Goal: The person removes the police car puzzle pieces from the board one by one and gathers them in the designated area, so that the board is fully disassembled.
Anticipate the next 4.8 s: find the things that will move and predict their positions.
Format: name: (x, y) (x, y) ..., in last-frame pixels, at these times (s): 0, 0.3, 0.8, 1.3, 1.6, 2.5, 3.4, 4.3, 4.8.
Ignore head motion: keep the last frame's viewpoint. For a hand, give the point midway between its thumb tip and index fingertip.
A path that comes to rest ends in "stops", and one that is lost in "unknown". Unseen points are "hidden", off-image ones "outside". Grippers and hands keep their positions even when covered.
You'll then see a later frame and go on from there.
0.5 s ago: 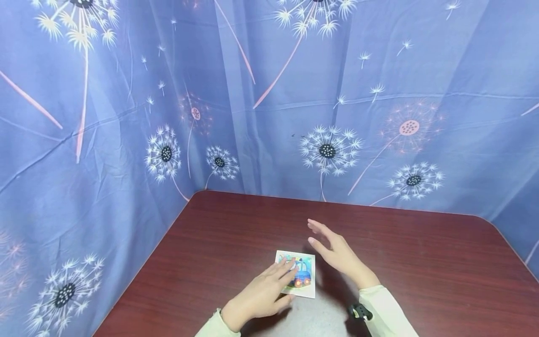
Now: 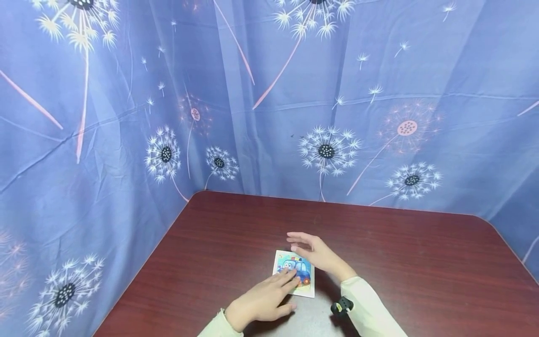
turquoise corner puzzle piece: (284, 258) (284, 258) (284, 258) (284, 258) (285, 258) (285, 256) (316, 237) (334, 244) (333, 246)
right hand: (293, 241) (289, 248) (288, 254) (287, 258) (287, 259) (287, 254) (319, 233) (338, 240) (337, 243)

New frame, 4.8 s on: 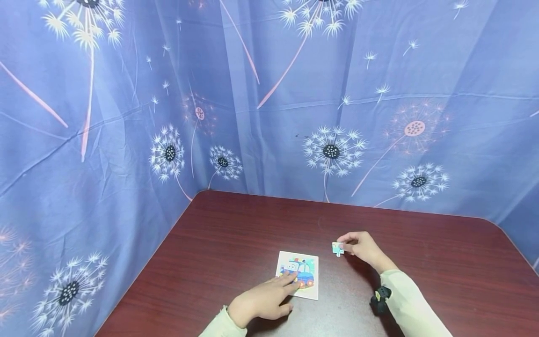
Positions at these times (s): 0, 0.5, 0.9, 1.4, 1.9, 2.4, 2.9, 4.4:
right hand: (342, 245) (343, 246) (342, 245) (326, 242) (303, 249) (295, 258) (295, 261) (300, 260)

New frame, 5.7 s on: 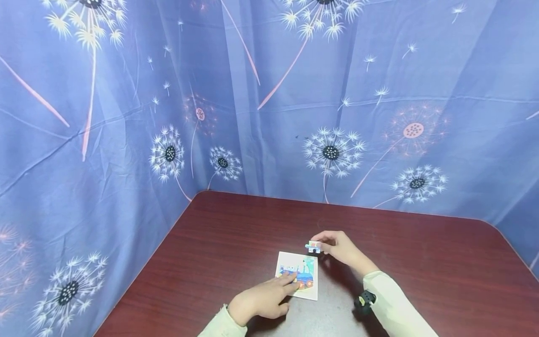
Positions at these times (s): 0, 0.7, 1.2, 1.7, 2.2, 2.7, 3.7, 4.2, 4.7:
puzzle piece with red siren: (314, 246) (341, 240) (353, 246) (355, 250) stops
right hand: (317, 243) (345, 239) (356, 243) (360, 247) (359, 249) (359, 249) (346, 242) (328, 242) (314, 250)

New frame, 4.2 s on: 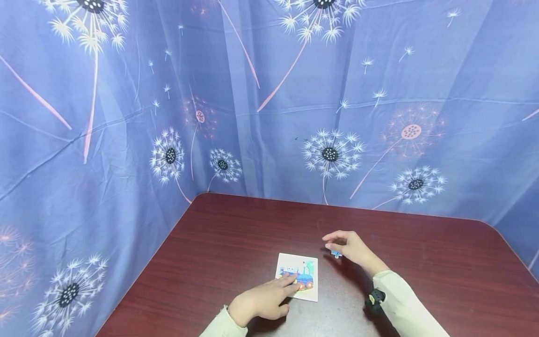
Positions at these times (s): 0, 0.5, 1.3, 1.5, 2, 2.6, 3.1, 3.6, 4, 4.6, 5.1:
light blue corner puzzle piece: (309, 267) (309, 267) (309, 266) (309, 267) (309, 267) (309, 264) (307, 264) (310, 259) (324, 251) (353, 245) (373, 250)
right hand: (328, 243) (313, 251) (308, 266) (308, 269) (309, 270) (309, 265) (307, 264) (312, 258) (326, 250) (356, 243) (375, 249)

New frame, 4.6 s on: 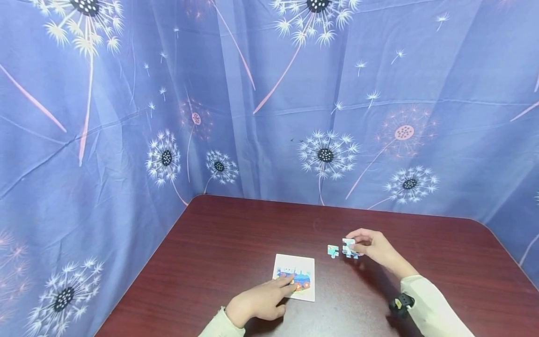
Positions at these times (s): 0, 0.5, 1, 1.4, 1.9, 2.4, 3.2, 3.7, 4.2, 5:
light blue corner puzzle piece: (349, 244) (368, 249) (372, 253) stops
right hand: (351, 243) (371, 248) (375, 253) (375, 254) (377, 255) (372, 249) (334, 243) (305, 251) (289, 263) (286, 272)

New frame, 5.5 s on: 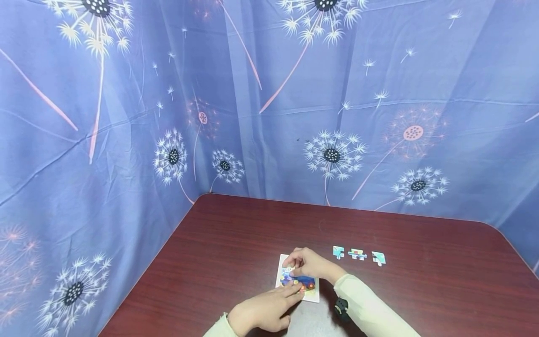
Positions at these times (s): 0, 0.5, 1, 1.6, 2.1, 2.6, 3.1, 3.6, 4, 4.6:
puzzle piece with blue car hood: (286, 273) (287, 271) (288, 268) (303, 255) (319, 254) (333, 259) (340, 267) stops
right hand: (290, 272) (290, 271) (291, 264) (305, 253) (322, 251) (337, 255) (344, 264) stops

